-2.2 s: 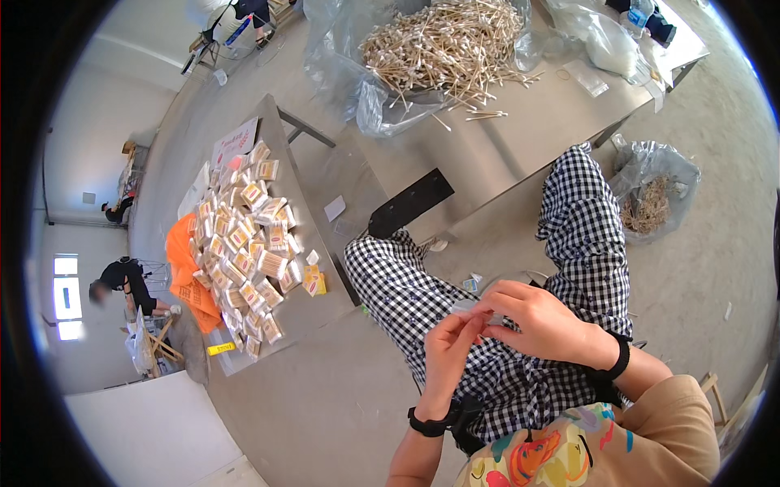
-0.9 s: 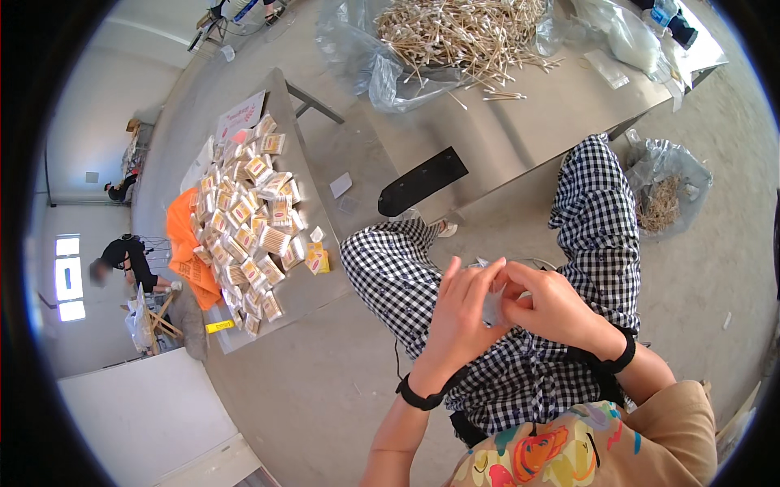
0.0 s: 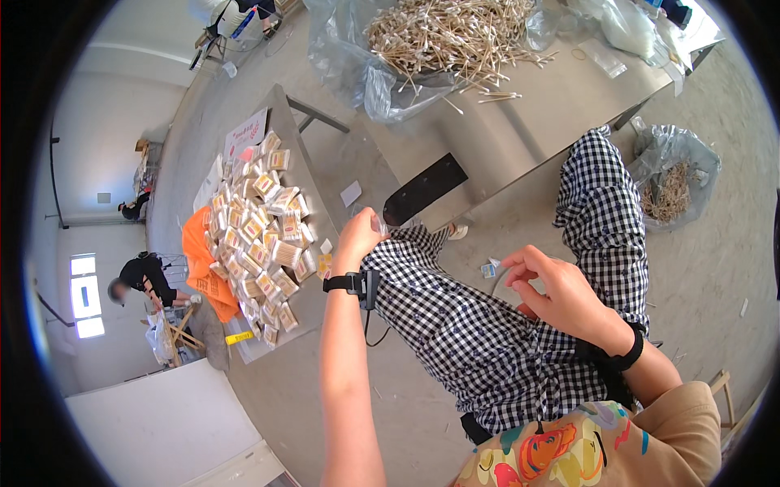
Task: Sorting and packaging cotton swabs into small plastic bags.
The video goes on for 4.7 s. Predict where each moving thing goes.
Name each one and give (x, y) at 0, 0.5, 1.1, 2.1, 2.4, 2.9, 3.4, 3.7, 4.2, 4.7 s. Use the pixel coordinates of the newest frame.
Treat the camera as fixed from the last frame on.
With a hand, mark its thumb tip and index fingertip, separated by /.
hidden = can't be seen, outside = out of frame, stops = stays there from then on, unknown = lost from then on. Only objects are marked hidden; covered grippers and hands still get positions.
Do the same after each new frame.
small clear plastic bag: (379, 225) (392, 211) (409, 200) hidden hidden hidden (421, 188) stops
small bunch of wooden cotton swabs: hidden hidden hidden hidden (528, 63) (493, 108) (471, 132) (486, 125) (477, 143) (484, 136)
left hand: (388, 235)/(373, 221) (408, 225)/(383, 206) (417, 219)/(399, 180) (499, 97)/(503, 68) (519, 68)/(530, 66) (492, 133)/(495, 122) (476, 158)/(458, 126) (486, 146)/(478, 117) (464, 172)/(453, 149) (434, 166)/(429, 164)
right hand: (518, 287)/(513, 268) (517, 288)/(511, 268) (514, 287)/(508, 268) (509, 133)/(501, 109) (497, 138)/(491, 127) (510, 157)/(504, 146) (515, 153)/(507, 143) (506, 143)/(501, 131) (511, 144)/(498, 130) (507, 137)/(504, 133)

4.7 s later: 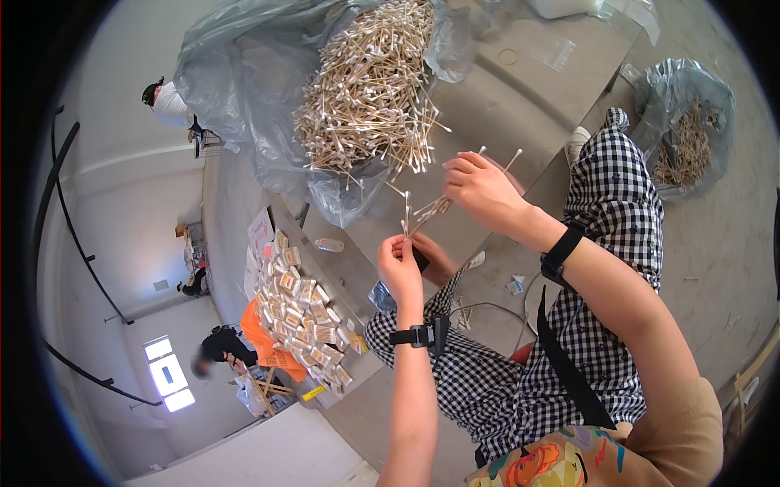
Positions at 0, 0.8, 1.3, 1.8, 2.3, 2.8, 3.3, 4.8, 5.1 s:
small bunch of wooden cotton swabs: (435, 207) (442, 214) (440, 210) (438, 215) (455, 196) (454, 204) (463, 210) (449, 208) (446, 207)
left hand: (408, 239)/(404, 237) (425, 225)/(423, 211) (415, 243)/(404, 233) (440, 229)/(417, 210) (447, 213)/(438, 199) (445, 217)/(440, 207) (450, 224)/(447, 214) (431, 213)/(433, 199) (492, 213)/(436, 195)
right hand: (459, 196)/(456, 192) (452, 203)/(437, 195) (459, 200)/(457, 197) (457, 212)/(438, 195) (517, 158)/(509, 154) (475, 192)/(466, 188) (489, 157)/(484, 154) (479, 168)/(463, 154) (486, 163)/(473, 146)

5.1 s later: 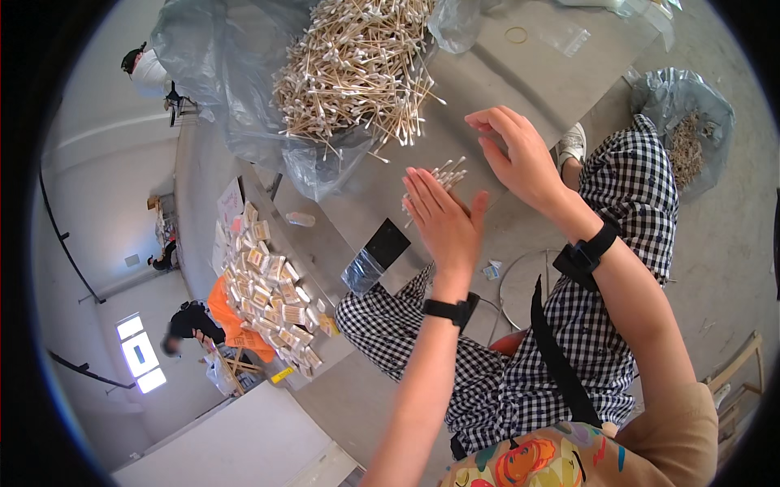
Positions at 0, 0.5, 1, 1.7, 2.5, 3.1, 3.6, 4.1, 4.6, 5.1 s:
small bunch of wooden cotton swabs: (436, 184) (416, 175) (423, 176) (432, 178) (427, 181) (419, 179) stops
left hand: (487, 195)/(428, 170) (474, 187)/(410, 164) unknown
right hand: (488, 141)/(477, 121) (468, 146)/(455, 133) (464, 151)/(452, 140) (465, 153)/(452, 138) (465, 158)/(452, 146) (459, 129)/(456, 117) (451, 124)/(439, 113) (465, 102)/(454, 94) (491, 111)/(481, 104) (470, 182)/(479, 186)

